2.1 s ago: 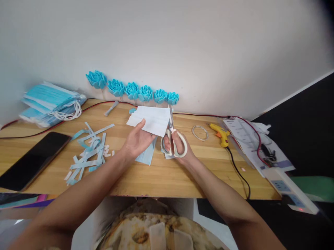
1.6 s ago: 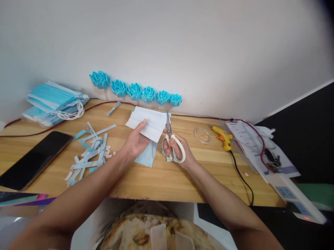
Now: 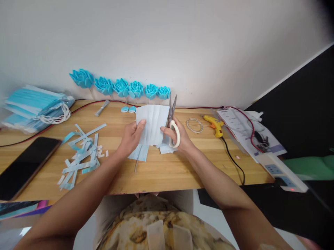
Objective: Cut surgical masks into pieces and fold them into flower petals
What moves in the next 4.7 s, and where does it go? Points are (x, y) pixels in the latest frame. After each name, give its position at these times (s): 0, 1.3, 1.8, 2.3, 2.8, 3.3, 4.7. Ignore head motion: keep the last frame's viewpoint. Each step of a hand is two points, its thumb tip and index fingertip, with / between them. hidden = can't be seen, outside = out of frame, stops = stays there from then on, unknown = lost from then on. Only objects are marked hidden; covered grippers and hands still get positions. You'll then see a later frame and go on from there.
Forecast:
white-handled scissors: (172, 124) (172, 123) (171, 122) (157, 138) (158, 135) stops
pleated pale blue mask sheet: (152, 124) (155, 126) (149, 123) (117, 105) (128, 111) stops
left hand: (146, 121)/(140, 134) (151, 126)/(154, 115) (152, 126)/(152, 122) (121, 105)/(119, 103) (135, 112)/(133, 110) stops
right hand: (159, 128)/(162, 120) (160, 128)/(163, 118) (159, 127)/(162, 118) (153, 142)/(146, 139) (151, 139)/(146, 134) stops

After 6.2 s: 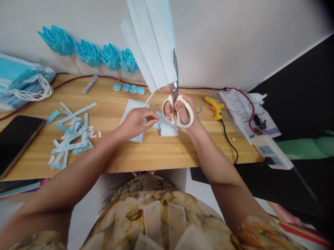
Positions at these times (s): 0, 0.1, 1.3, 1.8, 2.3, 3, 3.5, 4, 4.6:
white-handled scissors: (176, 96) (179, 94) (183, 90) (182, 91) (182, 91) (184, 89) (173, 107) (155, 114) (160, 110)
pleated pale blue mask sheet: (154, 43) (161, 41) (182, 39) (179, 43) (179, 46) (184, 46) (143, 59) (120, 79) (134, 71)
thin mask edge strip: (150, 97) (153, 97) (168, 93) (170, 95) (170, 95) (167, 101) hidden hidden hidden
stack of small blue mask squares: (167, 126) (167, 126) (164, 125) (164, 125) (164, 125) (165, 126) (160, 128) stops
left hand: (157, 120)/(158, 121) (158, 120)/(157, 123) (159, 114)/(158, 116) (158, 117)/(159, 116) (161, 112)/(159, 116) (161, 133)/(162, 130) unknown
right hand: (175, 102)/(160, 93) (178, 100)/(162, 90) (180, 91)/(166, 84) (179, 91)/(166, 86) (180, 92)/(166, 87) (183, 89)/(167, 85) (180, 104)/(159, 108) (152, 120)/(141, 113) (158, 114)/(151, 115)

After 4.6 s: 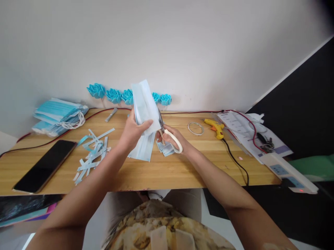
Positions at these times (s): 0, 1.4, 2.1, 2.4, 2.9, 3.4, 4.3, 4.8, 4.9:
pleated pale blue mask sheet: (146, 107) (153, 107) (150, 110) (149, 110) (150, 112) (153, 115) stops
left hand: (154, 120)/(145, 107) (162, 115)/(155, 111) (154, 114)/(152, 113) (153, 112)/(151, 113) (157, 117)/(155, 118) (160, 121)/(156, 121) stops
right hand: (163, 135)/(158, 136) (161, 129)/(165, 134) (158, 133)/(163, 136) (157, 134)/(162, 136) (160, 132)/(160, 135) (159, 132)/(160, 134) stops

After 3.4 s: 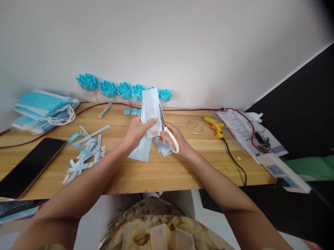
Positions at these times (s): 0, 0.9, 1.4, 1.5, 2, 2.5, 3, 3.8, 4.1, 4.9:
pleated pale blue mask sheet: (152, 112) (152, 113) (152, 112) (152, 112) (147, 113) (153, 118) (153, 119) (153, 119) (147, 122) (152, 126)
left hand: (160, 119)/(155, 118) (159, 119)/(155, 120) (159, 118)/(156, 120) (159, 118)/(155, 120) (156, 114)/(152, 115) (160, 119)/(155, 119) (160, 120)/(156, 121) (159, 118)/(156, 121) (154, 113)/(151, 114) (159, 119)/(153, 120)

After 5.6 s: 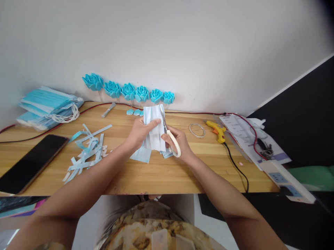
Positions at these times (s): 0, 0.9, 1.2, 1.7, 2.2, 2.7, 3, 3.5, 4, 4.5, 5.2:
white-handled scissors: (167, 131) (167, 131) (167, 131) (167, 131) (166, 132) (166, 132) (167, 132) (166, 131) (169, 129) (178, 123) (190, 116)
pleated pale blue mask sheet: (155, 128) (155, 132) (154, 132) (155, 132) (151, 133) (154, 135) (154, 135) (153, 135) (148, 130) (144, 123) (177, 118)
left hand: (162, 119)/(157, 122) (161, 119)/(155, 122) (162, 119)/(156, 122) (162, 119)/(156, 122) (159, 116)/(153, 120) (160, 118)/(154, 122) (160, 118)/(154, 123) (161, 118)/(154, 123) (154, 112)/(149, 116) (147, 106)/(144, 110) (155, 139)/(157, 125)
right hand: (159, 137)/(164, 138) (159, 136)/(162, 137) (158, 137)/(163, 138) (158, 137)/(164, 139) (157, 139)/(163, 139) (158, 137)/(160, 137) (158, 137)/(162, 138) (157, 137)/(163, 139) (162, 132)/(158, 126) (182, 120)/(165, 120) (180, 118)/(179, 109)

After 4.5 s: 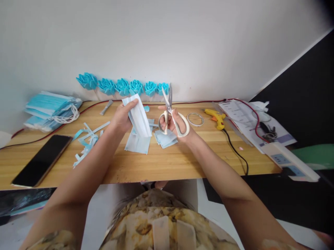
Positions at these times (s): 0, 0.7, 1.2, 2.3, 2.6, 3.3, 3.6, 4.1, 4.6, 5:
white-handled scissors: (171, 112) (183, 105) (184, 105) (176, 109) (175, 110) (177, 110) (179, 108) (187, 104) (184, 106) (176, 112)
pleated pale blue mask sheet: (138, 116) (170, 108) (173, 109) (165, 115) (163, 116) (161, 118) (154, 114) (175, 110) (172, 112) (161, 123)
thin mask edge strip: (154, 125) (155, 125) (158, 122) (86, 170) (98, 156) (107, 137) stops
left hand: (139, 99)/(137, 103) (152, 131)/(153, 118) (150, 124)/(151, 125) (84, 174)/(81, 177) (93, 155)/(91, 159) (156, 117)/(157, 112) (146, 113)/(144, 111) unknown
right hand: (172, 108)/(159, 111) (173, 107)/(172, 99) (175, 107)/(173, 102) (167, 115)/(168, 109) (165, 116)/(166, 110) (166, 116)/(165, 108) (169, 113)/(169, 106) (176, 108)/(177, 102) (175, 109)/(173, 102) (167, 120)/(162, 109)

